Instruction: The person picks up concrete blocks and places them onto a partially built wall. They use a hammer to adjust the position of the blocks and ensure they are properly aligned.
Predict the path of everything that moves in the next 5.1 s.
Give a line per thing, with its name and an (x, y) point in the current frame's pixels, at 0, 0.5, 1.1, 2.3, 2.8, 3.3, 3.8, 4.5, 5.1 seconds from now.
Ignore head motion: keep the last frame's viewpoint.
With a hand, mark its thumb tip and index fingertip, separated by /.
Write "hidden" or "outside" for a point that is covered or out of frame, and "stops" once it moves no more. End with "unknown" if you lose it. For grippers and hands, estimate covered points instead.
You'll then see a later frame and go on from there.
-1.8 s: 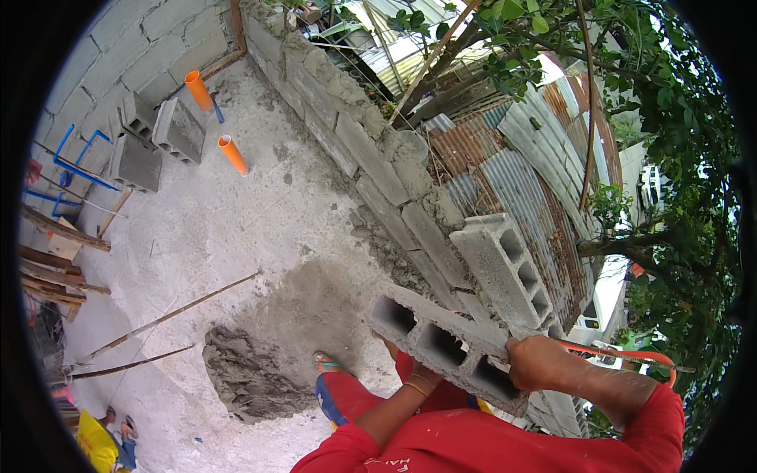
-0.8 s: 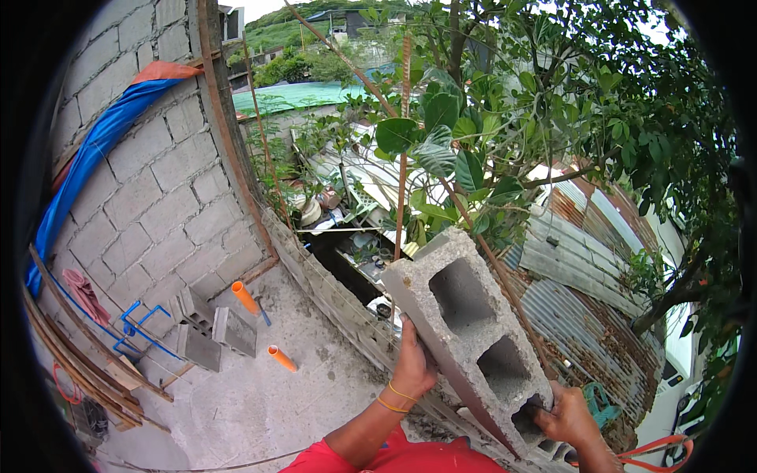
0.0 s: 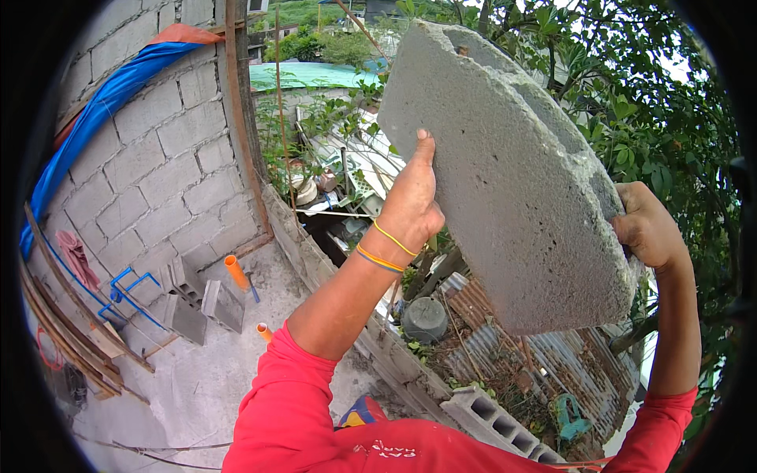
gray hollow concrete block: (515, 183) (440, 299) (432, 310) (414, 346) (418, 353) (414, 350) (416, 352) (413, 351) (410, 350)
left hand: (426, 129)/(457, 134) (391, 284)/(415, 280) (386, 297)/(409, 292) (389, 348)/(395, 350) (390, 351)/(395, 355) (372, 347)/(374, 354) (367, 332)/(381, 330) (371, 316)/(380, 315) (371, 312)/(380, 312)
right hand: (606, 236)/(597, 223) (490, 329)/(500, 324) (451, 315)/(458, 311) (430, 343)/(433, 340) (432, 350)/(435, 347) (430, 352)/(436, 348) (428, 352)/(437, 350) (423, 349)/(435, 343) (447, 375)/(447, 368)

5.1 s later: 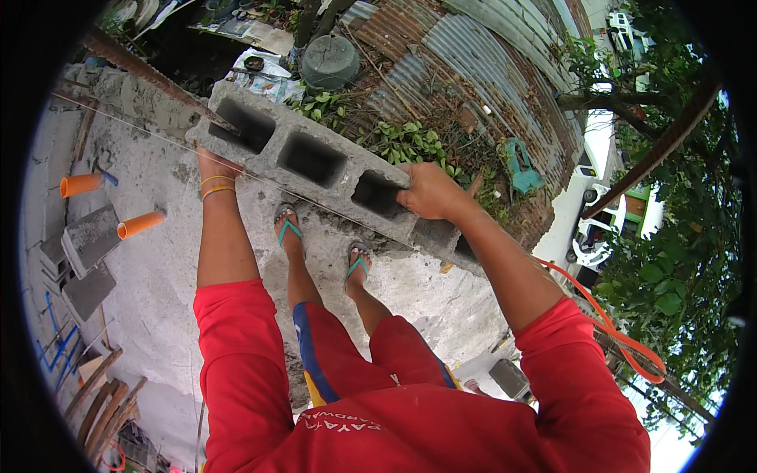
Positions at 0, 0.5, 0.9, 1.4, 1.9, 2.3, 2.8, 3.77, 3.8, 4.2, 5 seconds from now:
gray hollow concrete block: (307, 160) (309, 160) (308, 160) (312, 161) (319, 162) (309, 164) (299, 166) (301, 170) (301, 170) (311, 165) (311, 141)
left hand: (208, 117)/(227, 105) (208, 118)/(231, 107) (212, 116)/(234, 106) (214, 119)/(235, 108) (218, 119)/(233, 110) (207, 124)/(227, 112) (203, 126)/(222, 115) (202, 129)/(222, 118) (202, 130)/(222, 118) (208, 127)/(229, 114) (237, 266)/(231, 264)
right hand: (400, 197)/(394, 176) (400, 194)/(395, 179) (400, 194)/(397, 180) (402, 192)/(397, 174) (403, 193)/(396, 174) (401, 196)/(395, 177) (400, 195)/(393, 180) (399, 196)/(400, 186) (399, 196)/(400, 186) (402, 194)/(398, 177) (400, 178)/(405, 152)

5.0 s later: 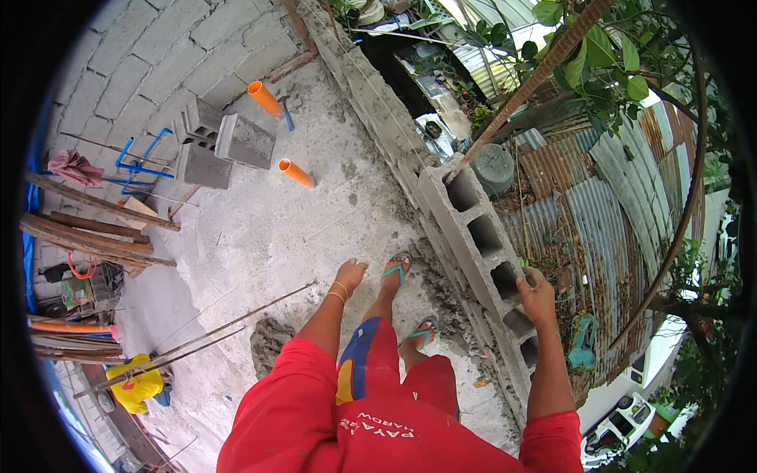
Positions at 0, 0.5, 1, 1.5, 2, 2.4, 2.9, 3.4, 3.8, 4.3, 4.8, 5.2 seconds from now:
gray hollow concrete block: (246, 142) (246, 142) (246, 142) (246, 142) (246, 142) (246, 142) (245, 141) (259, 137) (256, 143) (230, 152) (252, 151) (316, 42)
left hand: (365, 262)/(355, 259) (296, 407)/(299, 407) (250, 329)/(254, 323) (233, 302)/(238, 300) (225, 263)/(230, 263) (228, 244)/(234, 246) (236, 275)/(243, 279) (223, 272)/(231, 274) (214, 259)/(218, 262) (213, 152)/(216, 153) (231, 132)/(236, 129) outside
right hand: (518, 279)/(528, 267) (519, 286)/(530, 274) (527, 294)/(538, 287) (487, 272)/(501, 272) (356, 181)/(361, 175) (267, 151)/(271, 144) (226, 160)/(223, 155) (242, 153)/(244, 146) (243, 123)/(247, 120) (211, 119)/(219, 117) (249, 124)/(259, 126) (343, 26)/(355, 17)

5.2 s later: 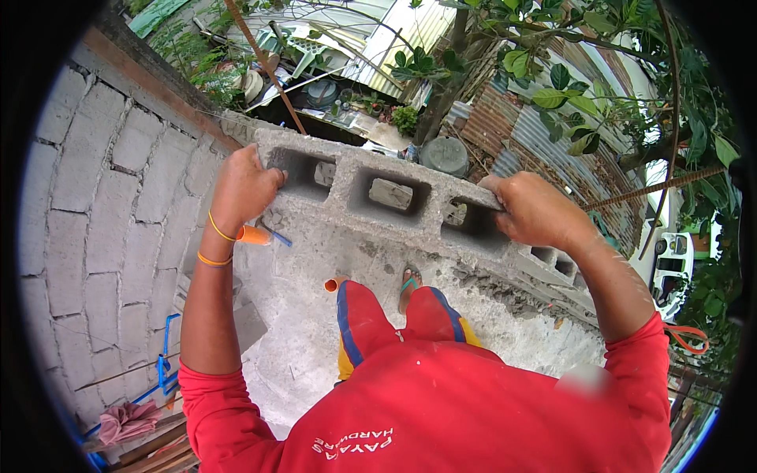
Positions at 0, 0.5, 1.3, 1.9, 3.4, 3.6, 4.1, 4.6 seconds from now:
gray hollow concrete block: (384, 195) (425, 154) (429, 187) (430, 189) (436, 192) (438, 193) (434, 194) (427, 194)
left hand: (281, 175)/(264, 173) (356, 126)/(346, 123) (374, 161)/(367, 157) (378, 165)/(369, 161) (369, 173)/(375, 173) (369, 174)/(376, 174) (363, 171)/(371, 171) (360, 171)/(367, 169)
right hand: (502, 217)/(495, 199) (492, 175)/(484, 162) (482, 204)/(473, 195) (478, 209)/(474, 197) (482, 206)/(471, 198) stops

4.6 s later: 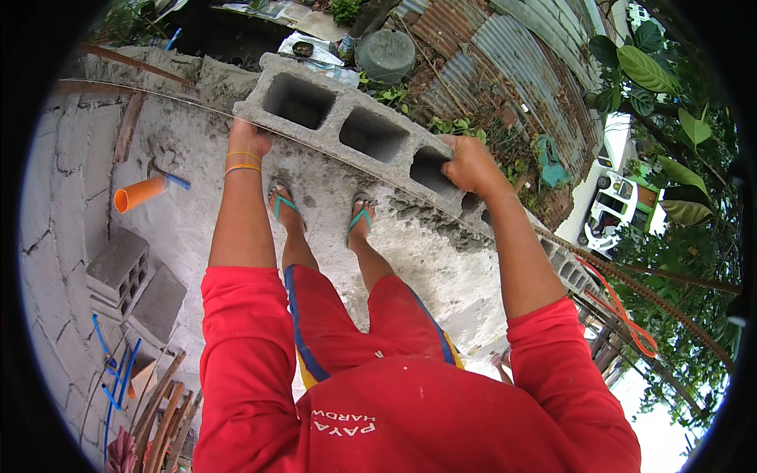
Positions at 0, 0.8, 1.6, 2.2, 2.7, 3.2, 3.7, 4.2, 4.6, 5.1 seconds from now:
left hand: (255, 92)/(267, 87) (253, 94)/(268, 89) (261, 101)/(270, 100) (253, 210)/(256, 203) (202, 339)/(204, 332) (246, 359)/(243, 349) (239, 356)/(233, 342) (271, 384)/(273, 377) (250, 382)/(252, 375) (167, 364)/(168, 353)
right hand: (451, 165)/(434, 141) (432, 187)/(445, 137) (414, 125)/(418, 107) (407, 114)/(415, 105) (446, 162)/(451, 153) (457, 199)/(455, 191) (464, 237)/(459, 228) (427, 226)/(425, 218) (390, 251)/(395, 249) (380, 260)/(386, 260)

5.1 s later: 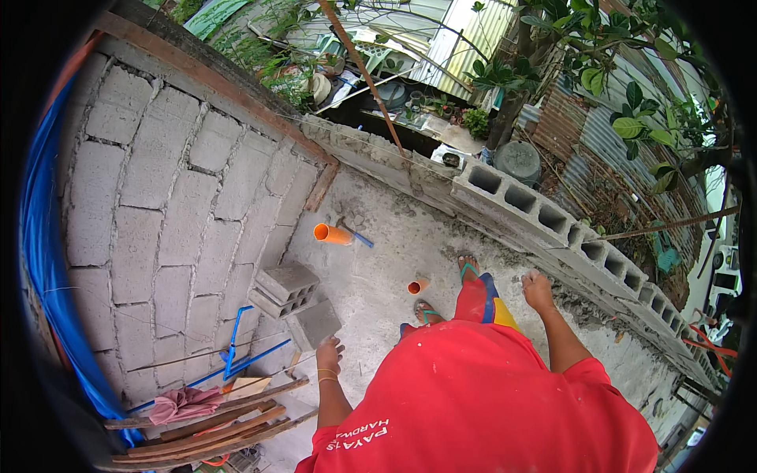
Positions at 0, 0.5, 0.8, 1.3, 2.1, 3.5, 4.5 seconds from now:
left hand: (334, 339)/(336, 336) (348, 348)/(346, 345) (353, 338)/(348, 333) (362, 330)/(362, 328) (370, 319)/(370, 320) (498, 222)/(496, 223) (527, 233)/(521, 228)
right hand: (523, 279)/(526, 282) (514, 280)/(516, 282) (511, 280)/(514, 284) (511, 292)/(513, 296) (514, 238)/(517, 242) (555, 195)/(558, 197) (552, 212)/(553, 209)

